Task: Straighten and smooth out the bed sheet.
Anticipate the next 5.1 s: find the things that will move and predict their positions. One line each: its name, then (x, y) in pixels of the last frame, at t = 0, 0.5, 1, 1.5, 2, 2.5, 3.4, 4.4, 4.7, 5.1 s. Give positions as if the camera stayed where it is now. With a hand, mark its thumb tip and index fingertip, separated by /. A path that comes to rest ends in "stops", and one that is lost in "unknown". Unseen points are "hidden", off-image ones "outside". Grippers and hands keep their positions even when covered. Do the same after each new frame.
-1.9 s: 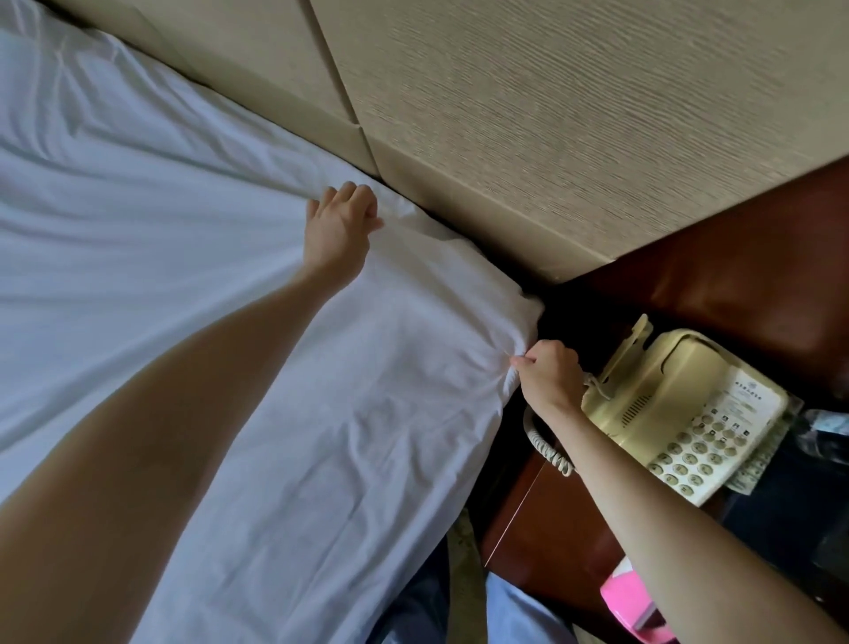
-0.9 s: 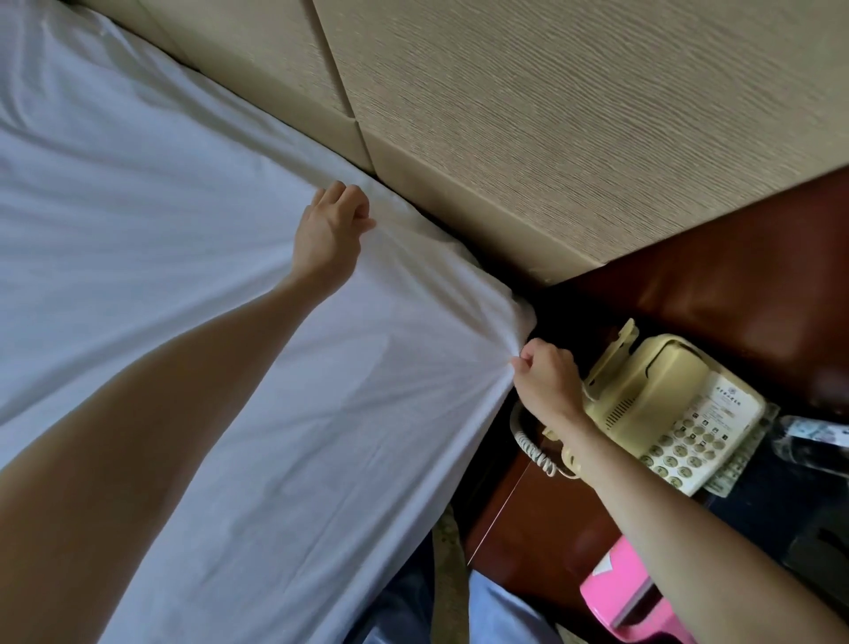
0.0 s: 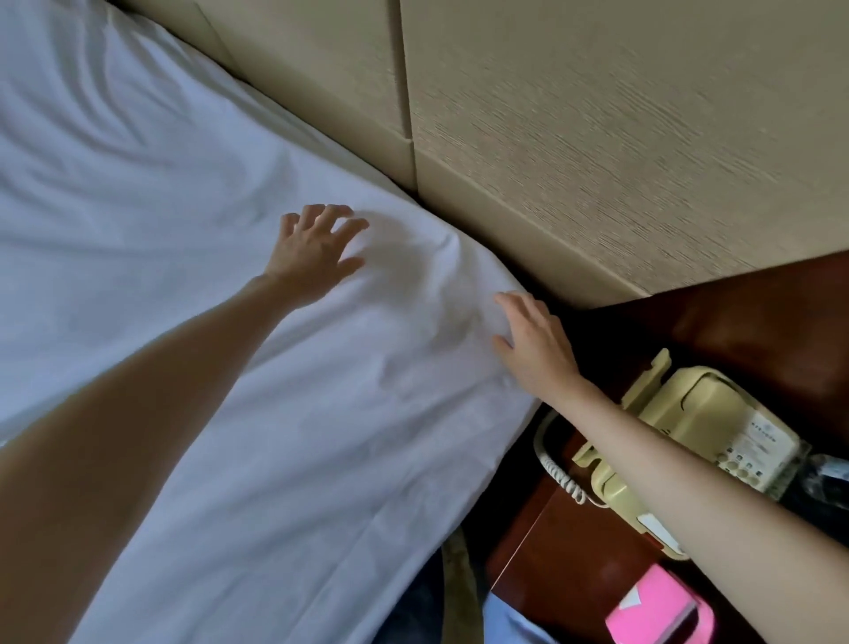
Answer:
white bed sheet: (225, 272) (209, 262) (217, 248) (218, 247) (249, 257) (251, 263) (293, 266) (271, 324) (257, 337) (213, 409)
left hand: (360, 259)/(361, 219) (340, 242)/(334, 235) (332, 193)/(329, 195) (345, 203)/(336, 200) (407, 216)/(406, 210) (408, 232)/(395, 227) (422, 199)/(430, 194) (467, 340)/(469, 307) (443, 406)/(441, 361) (417, 459)/(411, 416)
right hand: (497, 337)/(497, 301) (505, 299)/(506, 300) (521, 310)/(530, 319) (540, 313)/(546, 319) (530, 320)/(538, 324) (541, 325)/(542, 341) (553, 312)/(547, 314) (563, 353)/(565, 355) (578, 365)/(575, 356) (540, 407)/(526, 387)

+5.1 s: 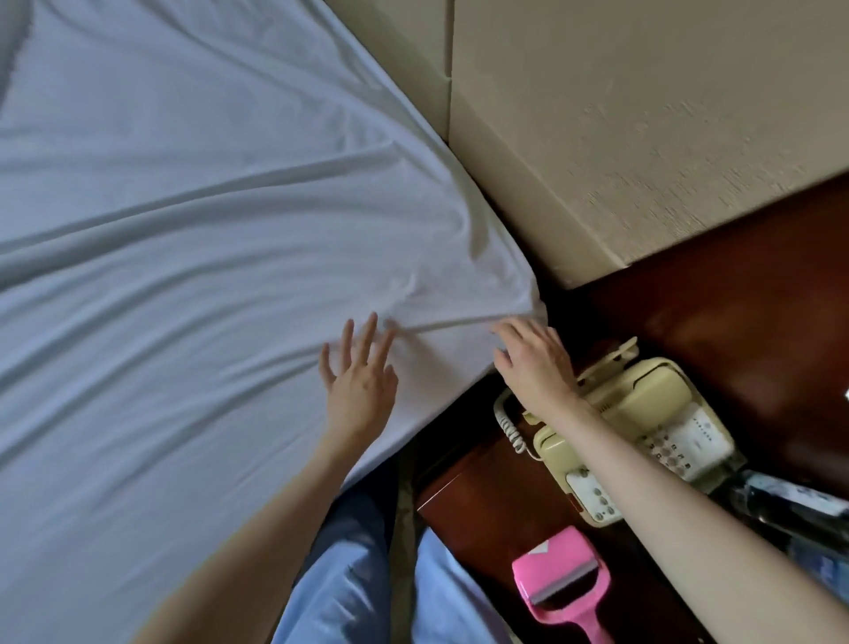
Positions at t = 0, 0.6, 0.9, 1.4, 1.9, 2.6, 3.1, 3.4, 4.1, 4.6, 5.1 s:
white bed sheet: (219, 266) (159, 335) (161, 363) (174, 380) (184, 385) (183, 388) (89, 418) (33, 473) (20, 523) outside outside
left hand: (383, 372)/(387, 332) (260, 563)/(243, 508) (227, 604)/(225, 559) (221, 578)/(214, 584) (203, 598)/(209, 594) (194, 610)/(202, 602) outside outside outside outside outside
right hand: (504, 353)/(497, 332) (380, 502)/(346, 472) (359, 516)/(330, 491) (348, 505)/(325, 506) (342, 506)/(327, 515) (305, 524)/(300, 527) outside/(141, 625) outside outside outside outside

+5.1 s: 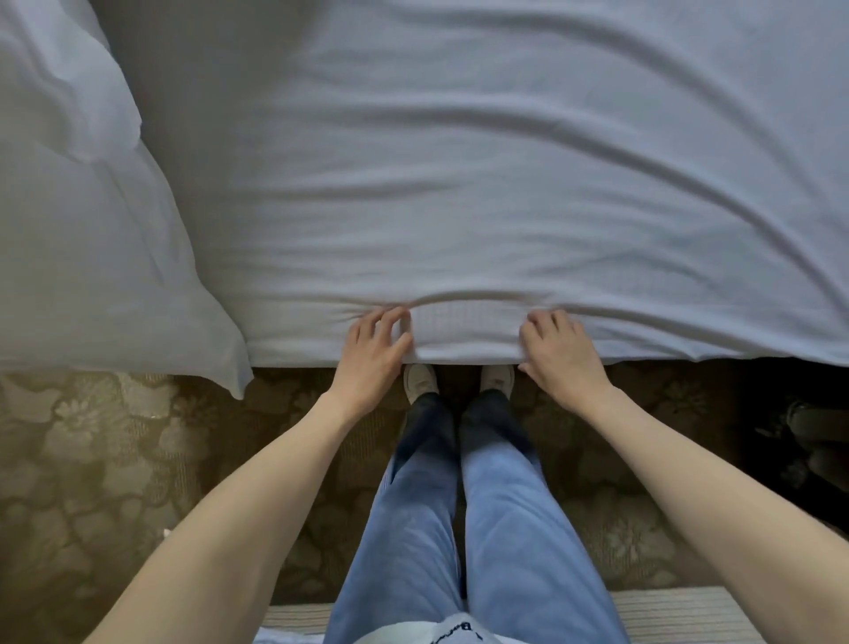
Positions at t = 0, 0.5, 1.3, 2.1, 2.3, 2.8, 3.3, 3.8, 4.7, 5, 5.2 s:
white bed sheet: (497, 179) (501, 187) (517, 187) (708, 35) (708, 35) (708, 35) (708, 35) (708, 35) (708, 35) outside outside
left hand: (388, 369)/(398, 346) (394, 359)/(397, 353) (382, 375)/(392, 376) (606, 301)/(594, 260) outside/(813, 192) outside outside outside outside outside outside
right hand: (536, 368)/(537, 335) (546, 377)/(534, 359) (540, 380)/(538, 383) outside outside outside outside outside outside outside outside

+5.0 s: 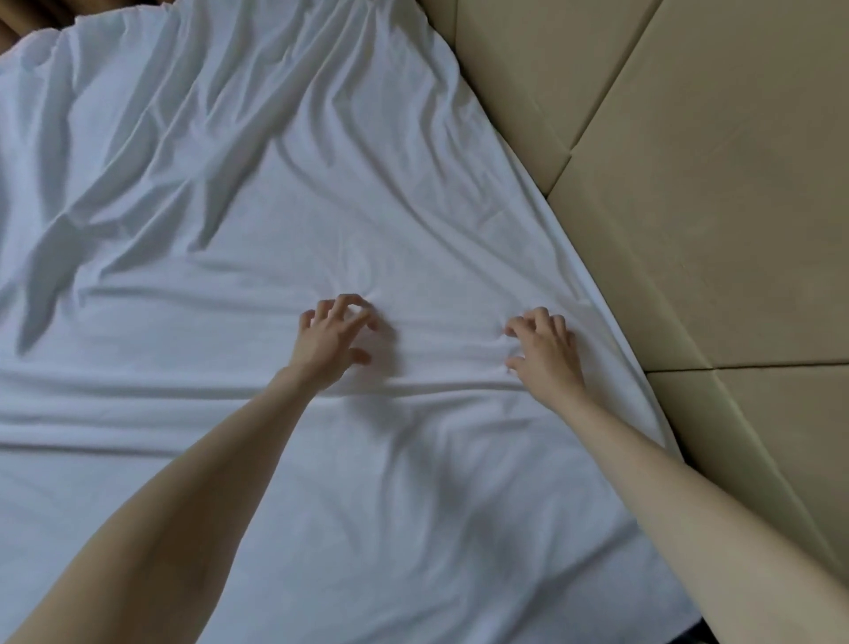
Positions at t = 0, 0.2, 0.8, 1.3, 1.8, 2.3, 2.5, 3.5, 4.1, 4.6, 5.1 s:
white bed sheet: (305, 319) (306, 310) (312, 278) (364, 308) (381, 293) (412, 285) (408, 273) (443, 325) (433, 308) (480, 401) (502, 412)
left hand: (368, 358)/(371, 326) (367, 337)/(364, 331) (388, 257)/(383, 255) (462, 228)/(471, 201) (467, 232)/(465, 225) (515, 169)/(515, 166) (527, 191)/(513, 190) (555, 250)/(554, 253) (598, 353)/(612, 328) (618, 473)/(632, 433) (623, 465)/(640, 434)
right hand: (514, 361)/(512, 337) (514, 352)/(514, 353) (546, 313)/(548, 317) (599, 320)/(584, 307) (570, 333)/(576, 339) (612, 314)/(612, 321) (616, 324)/(615, 328) (574, 328)/(598, 318) (664, 463)/(666, 456) (720, 603)/(712, 565) (735, 598)/(735, 603)

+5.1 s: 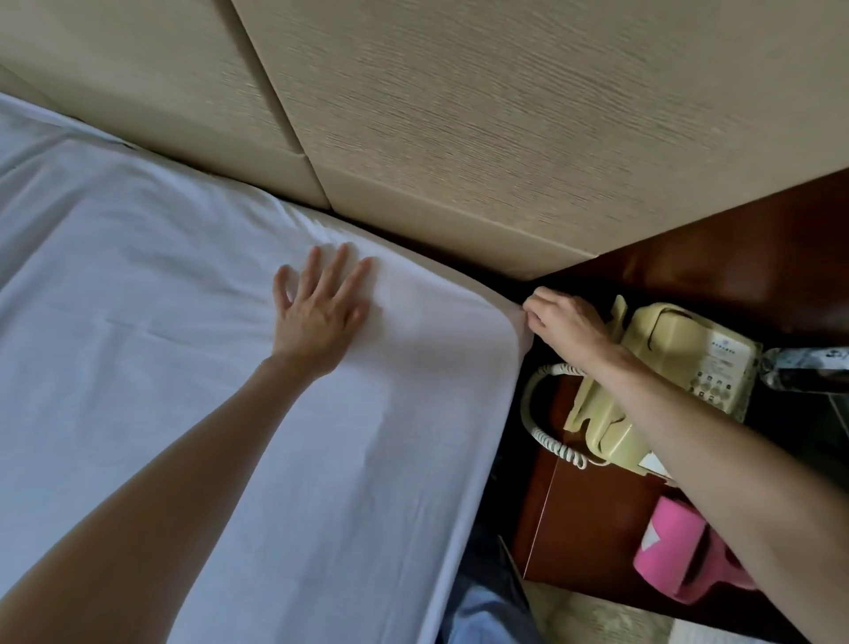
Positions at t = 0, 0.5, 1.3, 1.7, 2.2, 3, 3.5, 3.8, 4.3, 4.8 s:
white bed sheet: (219, 359) outside stops
left hand: (361, 303)/(363, 263) (344, 347)/(342, 305) outside outside outside unknown
right hand: (537, 317)/(539, 320) (512, 322)/(505, 296) outside outside outside outside unknown

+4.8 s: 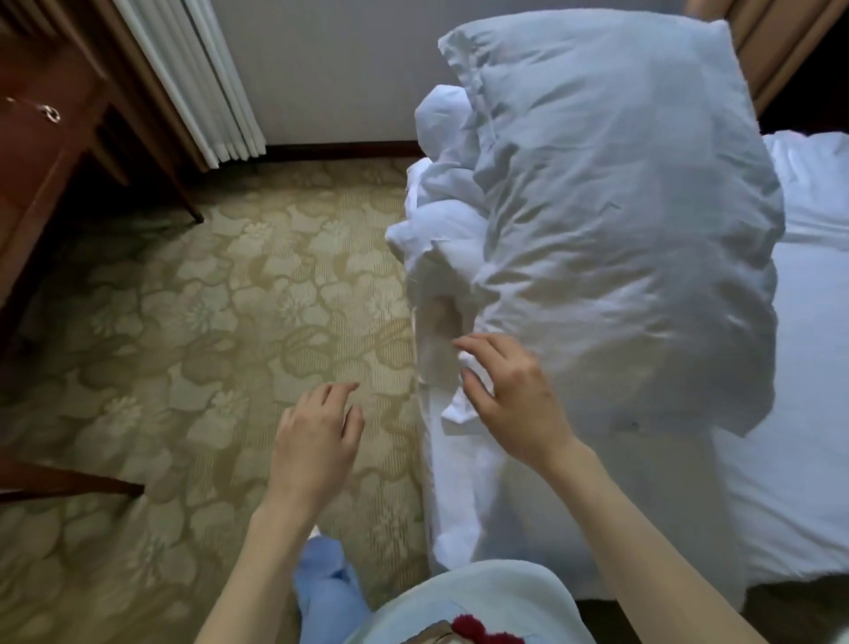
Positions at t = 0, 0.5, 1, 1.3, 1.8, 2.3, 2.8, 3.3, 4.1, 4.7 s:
white bed sheet: (803, 385) (803, 385) (803, 385) (803, 385) (803, 385) (803, 385) (803, 385) (803, 385) (803, 385) (753, 185)
left hand: (353, 406)/(353, 385) (225, 280)/(239, 266) (255, 143)/(266, 140) (275, 85)/(285, 84) (307, 32)/(317, 38) (423, 4)/(432, 9) (509, 7)/(516, 12) (588, 13)/(592, 23) (711, 81)/(714, 93) (710, 147)/(712, 159)
right hand: (469, 366)/(456, 349) (328, 293)/(339, 278) (330, 150)/(338, 142) (339, 92)/(344, 86) (365, 46)/(373, 38) (463, 10)/(471, 5) (531, 18)/(541, 19) (592, 36)/(602, 42) (689, 88)/(698, 100) (661, 148)/(670, 163)

